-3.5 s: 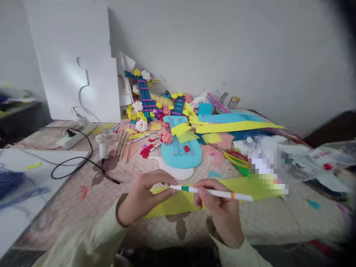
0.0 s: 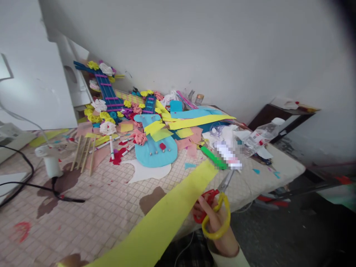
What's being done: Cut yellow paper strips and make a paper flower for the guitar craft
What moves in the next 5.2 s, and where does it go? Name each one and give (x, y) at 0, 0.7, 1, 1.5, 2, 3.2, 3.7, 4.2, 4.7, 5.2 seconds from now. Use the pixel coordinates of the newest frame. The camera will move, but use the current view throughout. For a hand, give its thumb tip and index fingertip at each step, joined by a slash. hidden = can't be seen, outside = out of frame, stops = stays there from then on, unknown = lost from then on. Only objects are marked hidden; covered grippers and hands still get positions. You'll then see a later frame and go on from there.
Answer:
long yellow paper strip: (164, 219) (170, 183) (187, 146) (180, 152) (175, 155) (153, 146) (152, 148) stops
red and yellow scissors: (219, 199) (228, 142) (230, 125) (179, 207) (179, 205) (160, 191) (158, 190) (156, 189) (154, 187) (153, 187)
right hand: (200, 197)/(201, 196) (207, 144)/(215, 145) (216, 127)/(217, 133) (175, 218)/(169, 230) (180, 223)/(167, 220) (155, 186)/(150, 201) unknown

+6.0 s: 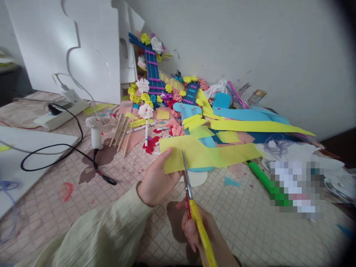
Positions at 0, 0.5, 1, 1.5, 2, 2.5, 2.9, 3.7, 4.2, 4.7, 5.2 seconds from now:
left hand: (172, 149)/(183, 144) (173, 149)/(183, 143) (172, 148)/(182, 143) (173, 149)/(184, 145) (176, 153)/(187, 148) (178, 154)/(187, 149) (176, 152)/(186, 146) (174, 150)/(185, 143) (172, 148)/(180, 138) stops

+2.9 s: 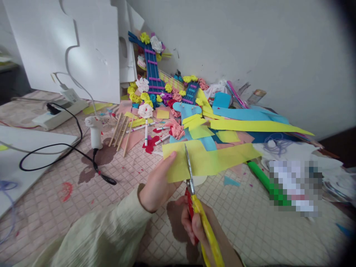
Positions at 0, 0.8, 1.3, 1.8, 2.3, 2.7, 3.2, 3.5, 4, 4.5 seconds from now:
left hand: (176, 152)/(186, 146) (174, 150)/(185, 142) (172, 148)/(180, 138) (171, 147)/(180, 137) (171, 148)/(180, 137) (170, 148)/(179, 137) (172, 149)/(181, 139) (173, 149)/(181, 140) (172, 150)/(181, 140) (173, 150)/(185, 143)
right hand: (192, 216)/(176, 208) (191, 213)/(177, 207) (191, 212)/(177, 208) (189, 211)/(175, 207) (188, 211)/(174, 209) (187, 210)/(175, 210) (188, 210)/(175, 208) (190, 210)/(175, 207) (188, 210)/(175, 208) (187, 209)/(175, 208)

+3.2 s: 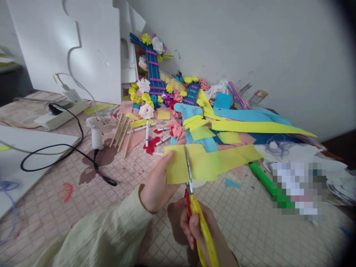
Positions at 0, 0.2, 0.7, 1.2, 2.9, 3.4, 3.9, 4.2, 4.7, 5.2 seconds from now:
long yellow paper strip: (211, 164) (211, 165) (212, 164) (215, 163) (222, 167) (222, 167) (222, 167) (224, 170) (216, 171) (216, 171)
red and yellow scissors: (192, 196) (192, 196) (192, 195) (192, 194) hidden hidden (264, 226) (268, 228) (277, 238) (250, 239)
small yellow paper square: hidden hidden hidden (177, 165) (162, 127) (165, 112) stops
left hand: (173, 151)/(182, 140) (174, 151)/(182, 141) (173, 151)/(182, 141) (175, 151)/(186, 144) (163, 120)/(164, 122) (169, 106)/(167, 102) (175, 163)/(168, 162) (174, 177)/(172, 175) (179, 185)/(179, 179) (197, 211)/(190, 201)

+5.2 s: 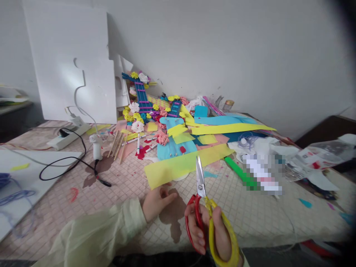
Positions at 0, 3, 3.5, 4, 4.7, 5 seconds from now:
long yellow paper strip: (189, 163) (176, 160) stops
red and yellow scissors: (204, 199) hidden (172, 199) stops
left hand: (176, 194)/(171, 189) (154, 159)/(159, 149) stops

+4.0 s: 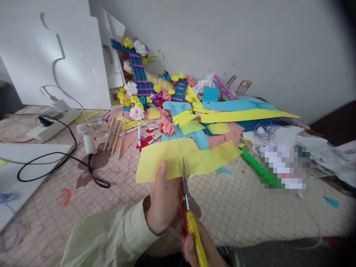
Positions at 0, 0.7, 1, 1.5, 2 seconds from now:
right hand: (183, 219)/(171, 215) (185, 237)/(174, 232) (186, 238)/(169, 221) (186, 239)/(170, 224) (185, 239)/(171, 230)

